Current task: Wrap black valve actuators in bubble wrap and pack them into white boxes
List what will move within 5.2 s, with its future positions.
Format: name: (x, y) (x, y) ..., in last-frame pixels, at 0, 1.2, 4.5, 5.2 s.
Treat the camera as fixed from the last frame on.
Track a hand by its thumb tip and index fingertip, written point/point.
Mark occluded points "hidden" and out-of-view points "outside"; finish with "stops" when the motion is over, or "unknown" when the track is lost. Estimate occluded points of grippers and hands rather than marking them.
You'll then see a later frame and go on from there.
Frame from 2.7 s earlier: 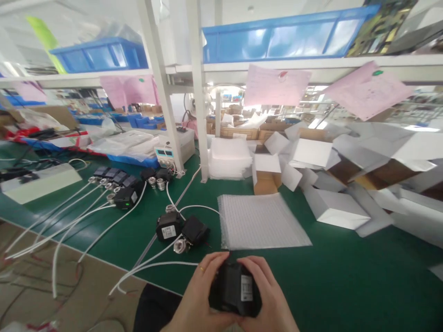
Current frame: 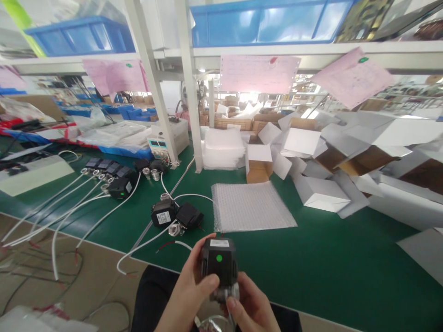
black valve actuator with white cable: (219, 266) (215, 264) (218, 264) (260, 237)
right hand: (230, 299)/(219, 283) (228, 295)/(228, 275) (245, 288)/(237, 294) (252, 266)/(246, 276)

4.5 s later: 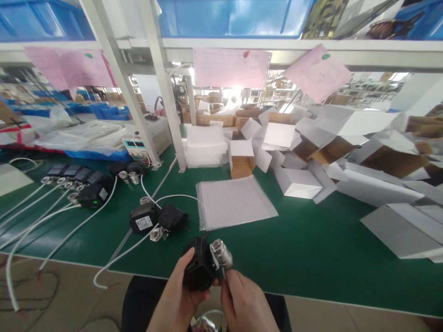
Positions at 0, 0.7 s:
black valve actuator with white cable: (203, 264) (242, 232)
right hand: (230, 283)/(222, 290) (236, 261)/(230, 271)

